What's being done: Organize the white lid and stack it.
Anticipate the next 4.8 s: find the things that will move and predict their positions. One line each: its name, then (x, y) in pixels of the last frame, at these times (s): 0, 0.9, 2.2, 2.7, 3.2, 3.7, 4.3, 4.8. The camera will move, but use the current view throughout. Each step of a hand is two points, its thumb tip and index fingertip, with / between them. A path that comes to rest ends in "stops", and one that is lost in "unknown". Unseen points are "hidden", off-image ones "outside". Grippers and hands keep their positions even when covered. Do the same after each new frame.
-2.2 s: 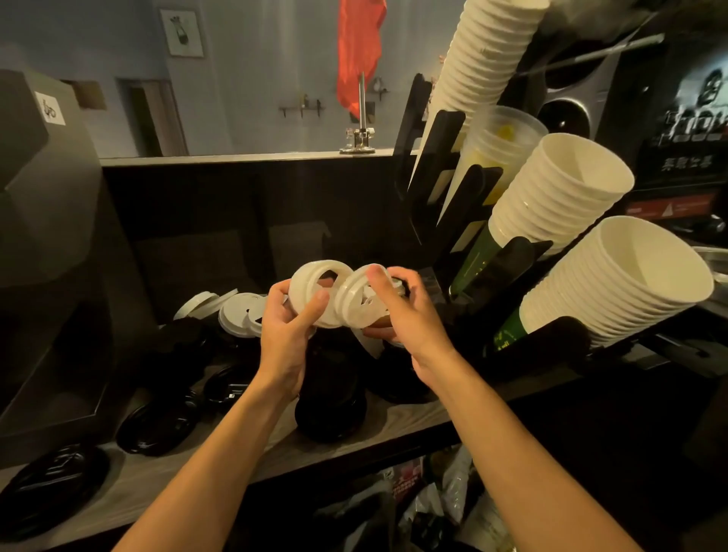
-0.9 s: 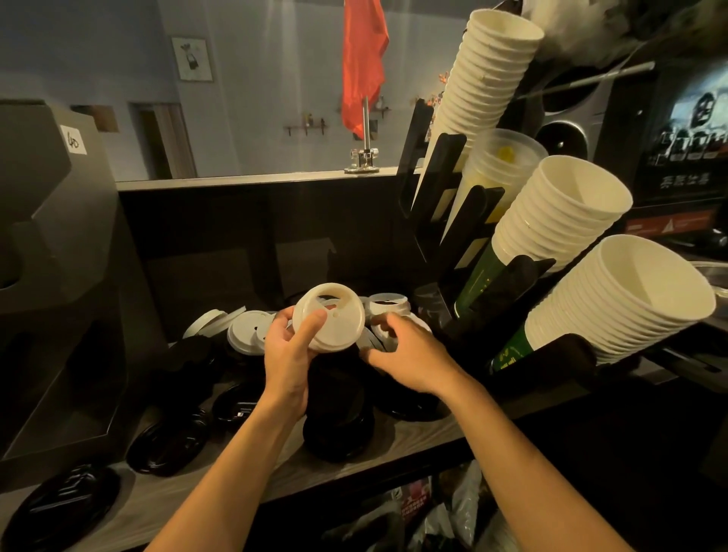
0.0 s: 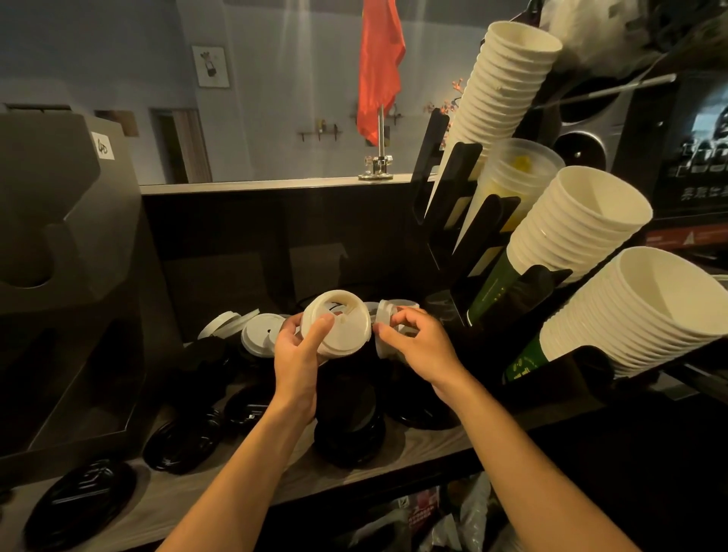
stack of white lids: (337, 323) (338, 321) (357, 325) (346, 319) (339, 314) (354, 318) (368, 292) (364, 301)
white cup lid: (392, 327) (354, 320) hidden hidden hidden hidden hidden hidden
white cup lid: hidden hidden (409, 327) (406, 317) (369, 308) (362, 314) hidden hidden
left hand: (337, 314)/(314, 311) (351, 324)/(328, 308) (361, 321)/(341, 310) (350, 318)/(329, 307) (345, 314)/(325, 306) (357, 320)/(341, 309) (367, 290)/(355, 281) (356, 300)/(350, 295)
right hand: (373, 322)/(383, 331) (361, 280)/(373, 310) (402, 343)/(410, 300) (392, 309)/(416, 287) (384, 293)/(381, 325) (375, 295)/(385, 302) (410, 297)/(407, 288) (385, 326)/(402, 307)

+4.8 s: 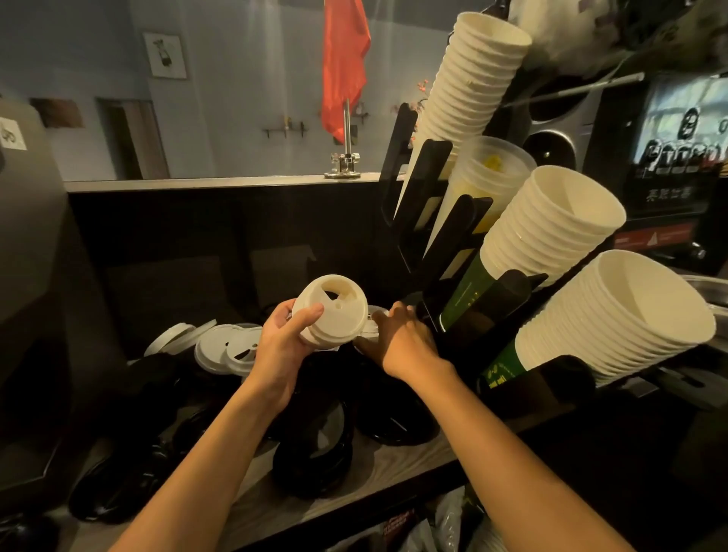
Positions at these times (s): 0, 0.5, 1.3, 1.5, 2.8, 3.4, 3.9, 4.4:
stack of white lids: (331, 310) (328, 312) (309, 305) (318, 308) (328, 311) (320, 306) (289, 296) (302, 299)
white cup lid: (373, 322) (366, 333) (344, 304) (345, 307) hidden hidden hidden hidden
white cup lid: hidden hidden (377, 350) (377, 350) (374, 342) (369, 313) (335, 299) (331, 289)
left hand: (322, 309)/(317, 302) (320, 308)/(317, 307) (335, 318)/(300, 294) (339, 324)/(306, 293) (327, 315)/(311, 301) (326, 306)/(301, 299) (310, 303)/(279, 291) (321, 315)/(293, 289)
right hand: (355, 334)/(373, 313) (355, 325)/(368, 311) (342, 266)/(354, 277) (344, 263)/(362, 291) (369, 354)/(368, 315) (357, 314)/(372, 285) (345, 270)/(341, 292) (348, 267)/(342, 313)

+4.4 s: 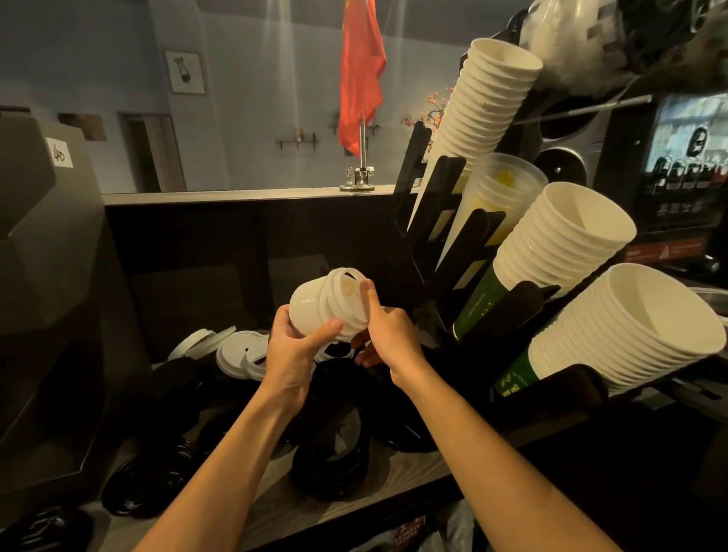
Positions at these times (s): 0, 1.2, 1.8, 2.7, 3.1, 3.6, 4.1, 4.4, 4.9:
stack of white lids: (321, 307) (332, 308) (338, 313) (313, 309) (328, 312) (328, 312) (309, 307) stops
white cup lid: hidden (386, 345) (380, 342) (375, 290) (347, 301) (333, 305) hidden hidden hidden
left hand: (340, 323)/(312, 298) (341, 312)/(319, 304) (349, 316)/(321, 306) (317, 304)/(295, 302) (336, 312)/(316, 302) (331, 307)/(318, 306) (307, 305)/(294, 300) stops
right hand: (365, 277)/(358, 322) (387, 294)/(387, 292) (381, 353)/(381, 345) (398, 263)/(384, 269) (359, 264)/(353, 269) (342, 266)/(338, 270) (323, 331)/(331, 316) (312, 348)/(326, 323) (360, 291)/(370, 270)

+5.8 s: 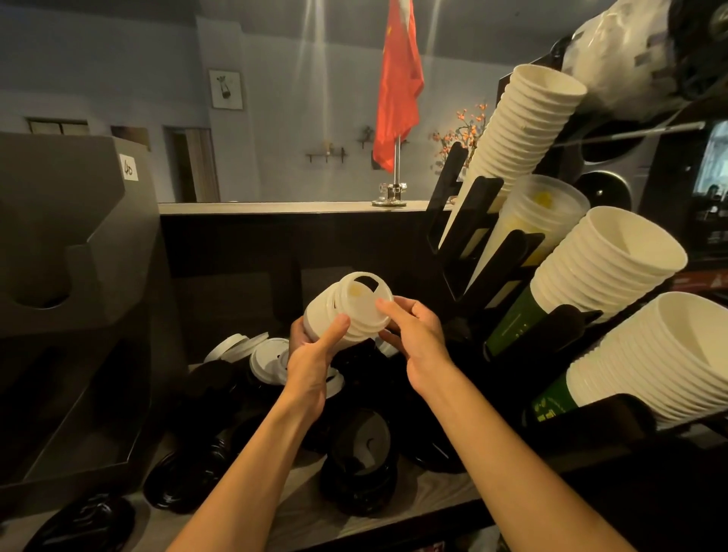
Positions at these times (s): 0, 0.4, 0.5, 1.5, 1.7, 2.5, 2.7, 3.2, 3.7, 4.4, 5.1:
stack of white lids: (337, 315) (346, 314) (348, 316) (265, 340) (251, 355) (246, 369) (245, 367) (242, 365) (247, 360) (258, 361) (257, 362)
white cup lid: hidden hidden hidden (308, 366) (306, 359) (317, 339) (319, 336) (290, 328) (265, 339) (263, 351) (261, 353)
left hand: (348, 319)/(318, 304) (350, 318)/(325, 307) (345, 319)/(327, 307) (251, 335)/(246, 334) (241, 349)/(238, 346) (240, 356)/(223, 360) (239, 358)/(220, 361) (248, 360)/(216, 365) (248, 366)/(227, 359) (246, 365)/(246, 354) (245, 364)/(258, 350)
right hand: (378, 299)/(386, 297) (371, 300)/(383, 300) (369, 300)/(384, 298) (311, 360)/(330, 346) (289, 368)/(321, 341) (320, 338)/(336, 318) (322, 339)/(333, 309) (303, 331)/(313, 321) (270, 340)/(288, 348) (273, 326)/(282, 330) (268, 327)/(280, 336)

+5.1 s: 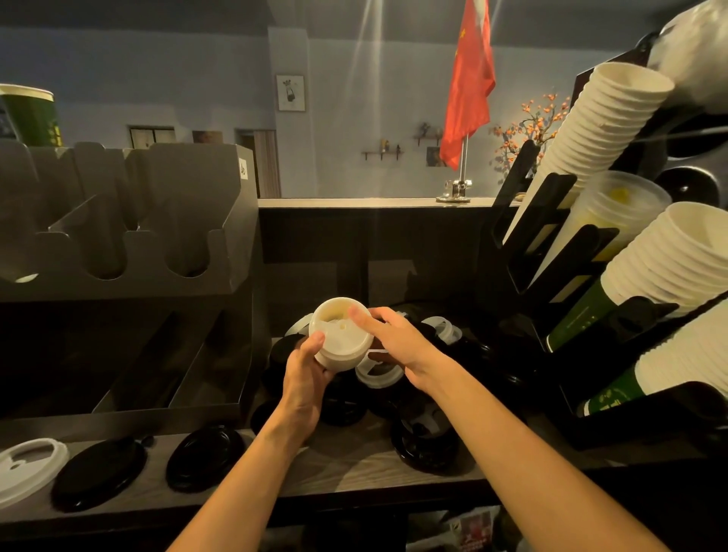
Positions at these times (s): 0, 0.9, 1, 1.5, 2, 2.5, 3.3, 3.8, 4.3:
white cup lid: (379, 369) (377, 352) (379, 341) (364, 320) (355, 321) (344, 324) (352, 327) (346, 329) hidden
left hand: (336, 331)/(338, 324) (332, 329)/(323, 327) (332, 328)/(321, 328) (334, 332)/(310, 335) (336, 335)/(307, 330) (333, 331)/(322, 331) (343, 337)/(332, 330) (339, 335)/(338, 328) (328, 323)/(328, 314)
right hand: (351, 304)/(356, 314) (377, 342)/(381, 325) (380, 331)/(386, 316) (371, 308)/(377, 295) (361, 306)/(368, 327) (347, 310)/(374, 347) (347, 312)/(352, 307) (340, 315)/(353, 311) (356, 303)/(353, 312)

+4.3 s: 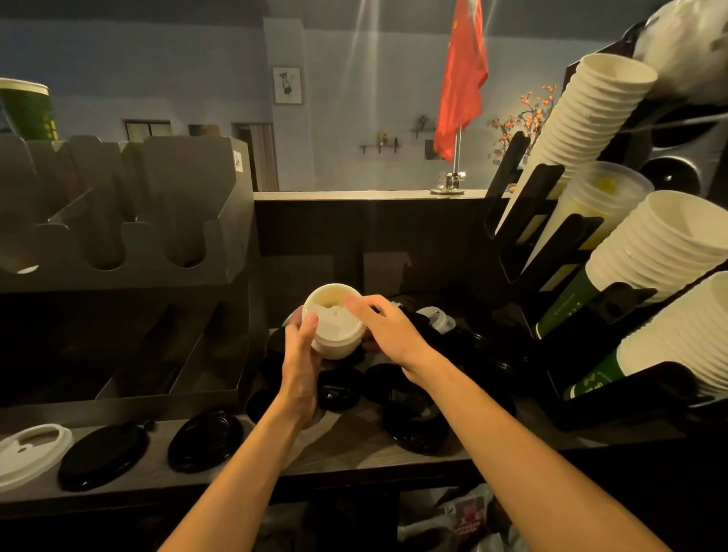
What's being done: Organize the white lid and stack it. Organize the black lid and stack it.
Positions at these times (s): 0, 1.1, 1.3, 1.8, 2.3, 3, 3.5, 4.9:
stack of white lids: (333, 321) (3, 402) outside (8, 423) (7, 429) (19, 429) stops
black cup lid: (414, 401) (414, 401) (414, 401) (414, 401) (414, 401) (414, 401) hidden (392, 377)
left hand: (322, 311)/(323, 304) outside outside outside outside outside (252, 351)/(255, 344) (358, 379)/(356, 363)
right hand: (349, 291)/(347, 301) (5, 367)/(39, 360) outside/(1, 362) outside/(22, 362) outside/(26, 368) (28, 353)/(41, 356) (261, 339)/(261, 347) (376, 395)/(389, 351)

